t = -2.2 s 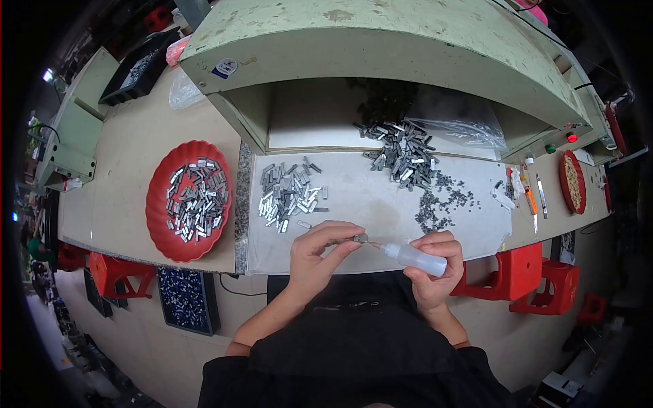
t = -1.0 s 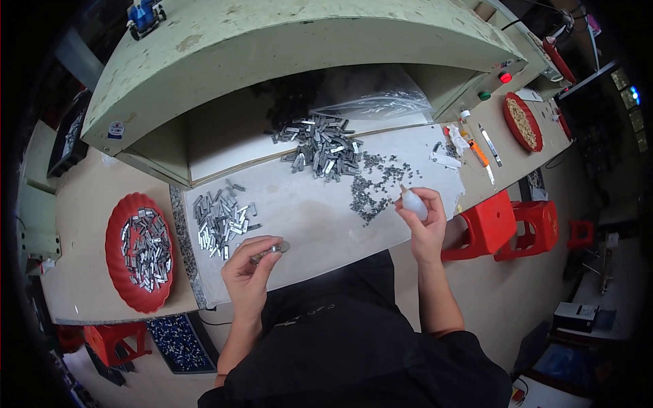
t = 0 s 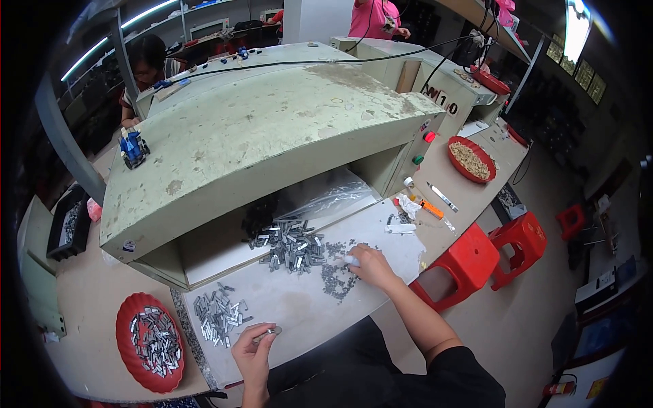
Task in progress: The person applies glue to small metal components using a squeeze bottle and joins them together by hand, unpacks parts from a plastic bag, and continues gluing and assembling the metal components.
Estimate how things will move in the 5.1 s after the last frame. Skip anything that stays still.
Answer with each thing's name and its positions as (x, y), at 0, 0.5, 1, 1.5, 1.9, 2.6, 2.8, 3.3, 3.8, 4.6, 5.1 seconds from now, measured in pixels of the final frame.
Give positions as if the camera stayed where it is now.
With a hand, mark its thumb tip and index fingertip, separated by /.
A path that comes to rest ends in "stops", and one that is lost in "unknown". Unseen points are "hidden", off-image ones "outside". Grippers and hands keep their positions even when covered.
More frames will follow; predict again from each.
translucent glue squeeze bottle: (352, 261) (328, 281) (322, 294) (314, 307) (306, 315) (308, 316) (308, 315) (313, 318) (319, 321) (306, 318) (296, 315)
small flat metal piece: (274, 330) (274, 328) (276, 329) (285, 328) (282, 328) (284, 328) (284, 330) (287, 330) (292, 329) (279, 323) (273, 323)
tiny dark grey part: hidden hidden hidden (289, 328) (283, 328) (284, 328) (285, 329) (288, 329) (293, 329) (280, 323) (274, 323)
right hand: (352, 266)/(352, 257) (309, 288)/(309, 286) (303, 305)/(302, 302) (297, 320)/(295, 316) (287, 328)/(286, 324) (288, 328)/(287, 324) (288, 328)/(287, 325) (292, 329)/(291, 326) (296, 329)/(296, 325) (287, 325)/(286, 323) (280, 322)/(279, 319)

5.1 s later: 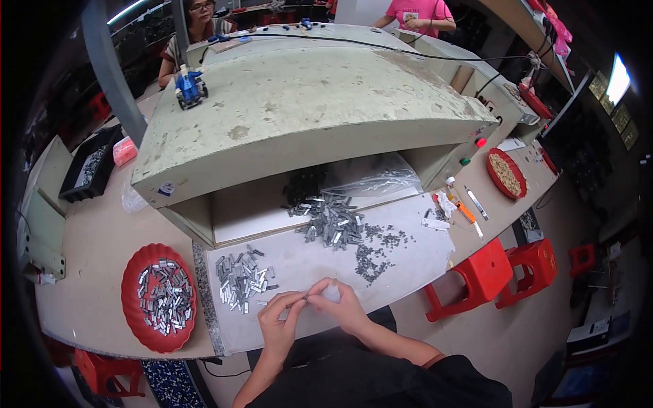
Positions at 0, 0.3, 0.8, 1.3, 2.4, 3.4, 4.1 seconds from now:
translucent glue squeeze bottle: (331, 293) (338, 293) (340, 290) (341, 299) (343, 306) (346, 292) (343, 303)

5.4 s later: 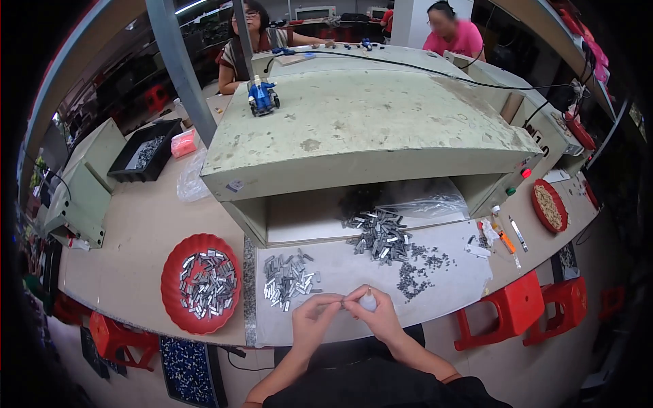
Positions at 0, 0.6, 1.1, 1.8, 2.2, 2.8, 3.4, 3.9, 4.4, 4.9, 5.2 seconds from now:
translucent glue squeeze bottle: (367, 302) (383, 296) (382, 299) (382, 301) (384, 298) (378, 302) (380, 297) (380, 297) (382, 301) (382, 304) (376, 307)
small flat metal piece: (342, 302) (355, 295) (354, 298) (355, 300) (355, 293) (356, 301) (357, 295) (353, 299) (356, 301) (359, 302) (320, 300)
left hand: (342, 306)/(344, 299) (348, 299)/(350, 293) (349, 301)/(351, 295) (351, 303)/(352, 297) (351, 299)/(352, 289) (352, 306)/(353, 296) (351, 301)/(355, 289) (349, 299)/(353, 289) (351, 302)/(355, 295) (353, 305)/(357, 301) (313, 302)/(315, 297)

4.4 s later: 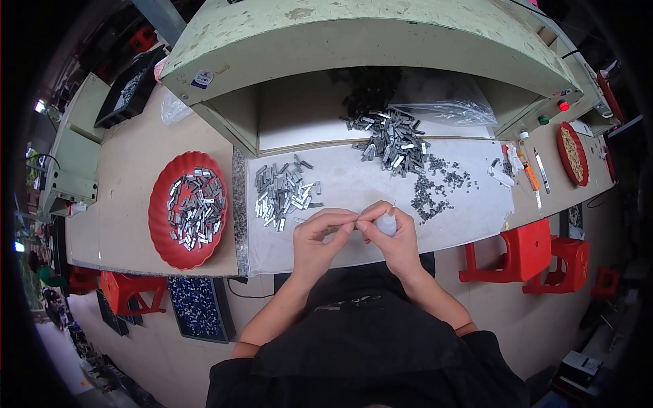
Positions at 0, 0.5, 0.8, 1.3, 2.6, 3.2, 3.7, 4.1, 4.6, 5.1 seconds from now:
translucent glue squeeze bottle: (387, 224) (387, 228) (379, 232) (416, 232) (388, 227) (398, 229) (379, 219) (374, 214) hidden hidden
small flat metal piece: (355, 224) (359, 225) (312, 223) hidden hidden hidden hidden hidden hidden hidden
left hand: (349, 226)/(354, 216) (352, 229)/(356, 223) (304, 226)/(307, 220) (269, 222)/(269, 215) (294, 217)/(295, 205) (327, 255)/(327, 146) (252, 169)/(297, 128) (236, 183)/(275, 135) (226, 261)/(248, 164) (247, 292)/(231, 172)
right hand: (359, 223)/(361, 222) (361, 229)/(362, 227) (360, 231)/(359, 224) (392, 229)/(394, 224) (363, 227)/(364, 223) (378, 226)/(379, 224) (362, 220)/(373, 210) (377, 227)/(391, 201) (335, 203)/(328, 193) (315, 222)/(311, 209)

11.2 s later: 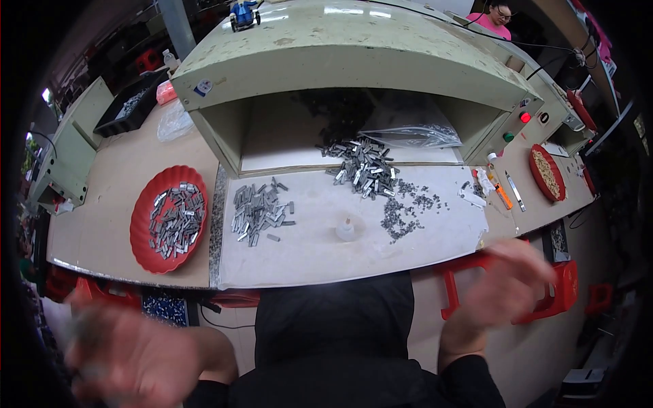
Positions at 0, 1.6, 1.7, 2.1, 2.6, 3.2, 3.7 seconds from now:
small pile of silver metal pieces: (259, 210) (251, 194) stops
large pile of grey metal pieces: (363, 166) (363, 166) (363, 166) (367, 169) (344, 177) stops
clear plastic zip bag: (413, 129) (413, 129) (413, 129) (425, 131) (420, 132) (435, 132) hidden
left hand: (130, 356)/(104, 316) (301, 185)/(297, 153) (306, 200)/(303, 167) (298, 212)/(294, 183) (333, 133)/(327, 123) (335, 147)/(325, 131) (336, 148)/(326, 130)
right hand: (488, 306)/(504, 270) (391, 156)/(390, 145) (394, 151)/(394, 141) (382, 143)/(388, 137) (345, 139)/(354, 127) (401, 136)/(408, 127) (436, 105)/(439, 100)

